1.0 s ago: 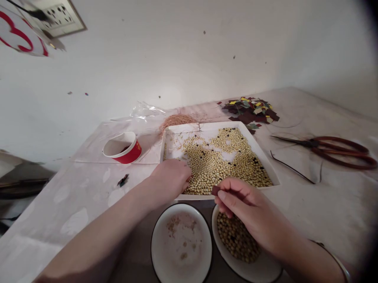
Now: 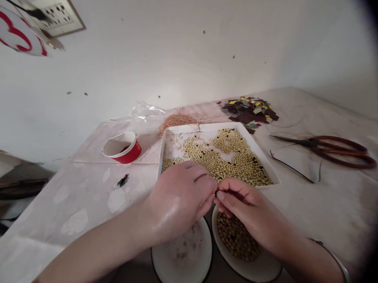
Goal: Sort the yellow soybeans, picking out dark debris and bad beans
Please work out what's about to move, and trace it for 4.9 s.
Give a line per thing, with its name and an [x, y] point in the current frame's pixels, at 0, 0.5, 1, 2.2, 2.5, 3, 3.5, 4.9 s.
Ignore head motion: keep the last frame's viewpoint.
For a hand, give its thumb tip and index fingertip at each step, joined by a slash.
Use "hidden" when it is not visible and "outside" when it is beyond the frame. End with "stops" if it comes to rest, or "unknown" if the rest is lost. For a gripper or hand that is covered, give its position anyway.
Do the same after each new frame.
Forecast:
left hand: [213, 192]/[211, 195] [215, 193]/[211, 197] [186, 214]/[187, 218] [184, 182]/[183, 186] [185, 183]/[185, 187] [190, 184]/[190, 187] [194, 185]/[196, 187] [222, 194]/[223, 194]

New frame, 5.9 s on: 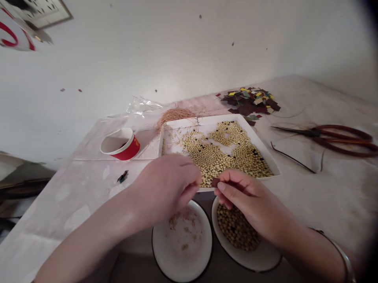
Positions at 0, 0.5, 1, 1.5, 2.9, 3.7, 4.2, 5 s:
left hand: [196, 186]/[193, 191] [193, 177]/[192, 179] [194, 176]/[194, 178] [210, 185]/[209, 187] [200, 178]/[198, 183] [190, 176]/[188, 178] [190, 173]/[190, 177] [214, 184]/[210, 187]

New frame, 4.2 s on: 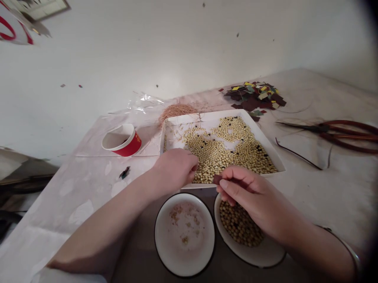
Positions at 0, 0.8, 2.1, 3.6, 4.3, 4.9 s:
small brown sandpaper piece: [217, 179] [220, 181] [218, 180] [341, 187] [328, 238] [329, 241]
left hand: [192, 170]/[192, 173] [216, 180]/[212, 183] [207, 179]/[206, 184] unknown
right hand: [220, 182]/[221, 192] [219, 181]/[220, 191] [220, 182]/[222, 192] [349, 199]/[331, 203] [341, 249]/[333, 249] [342, 251]/[338, 254]

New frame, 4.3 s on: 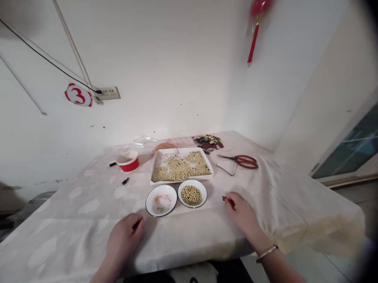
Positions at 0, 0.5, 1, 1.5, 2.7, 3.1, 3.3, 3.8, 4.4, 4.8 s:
small brown sandpaper piece: [224, 198] [226, 200] [227, 202] [227, 202] [205, 158] [198, 145] [187, 149] [183, 161] stops
left hand: [145, 218]/[144, 227] [145, 220]/[143, 230] [147, 217]/[145, 226] [148, 214]/[143, 224] [144, 185]/[143, 189] [168, 165]/[170, 165] [170, 168]/[170, 169] [175, 157]/[176, 160] [178, 161]/[178, 164] [177, 160]/[178, 162]

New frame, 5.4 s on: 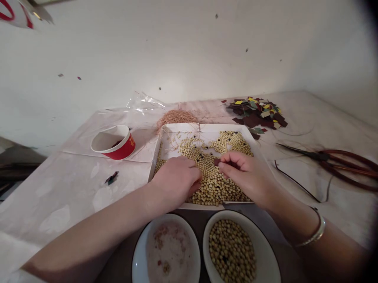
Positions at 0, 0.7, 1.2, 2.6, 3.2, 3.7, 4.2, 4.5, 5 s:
small brown sandpaper piece: [217, 162] [213, 173] [213, 176] [211, 169] [210, 176] [208, 176] [211, 169] stops
left hand: [201, 182]/[197, 183] [209, 178]/[207, 182] [210, 178]/[205, 180] [200, 187]/[197, 189] [206, 176]/[204, 178] [206, 175]/[204, 178] [215, 199]/[215, 204] [203, 189]/[200, 191] [200, 184]/[199, 187]
right hand: [219, 164]/[221, 170] [215, 177]/[213, 182] [214, 180]/[215, 186] [215, 171]/[215, 177] [212, 179]/[214, 185] [211, 180]/[213, 186] [215, 172]/[216, 176] stops

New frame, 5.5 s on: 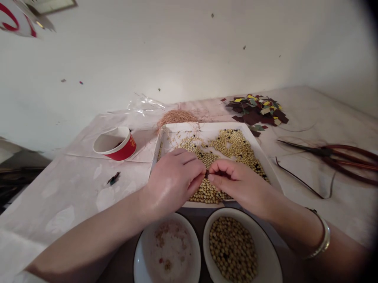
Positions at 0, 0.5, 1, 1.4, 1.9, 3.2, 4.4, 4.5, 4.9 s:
left hand: [205, 173]/[202, 176] [205, 171]/[202, 175] [203, 172]/[202, 176] [203, 172]/[201, 176] [201, 169]/[199, 174] [209, 183]/[206, 187] [203, 172]/[202, 175] stops

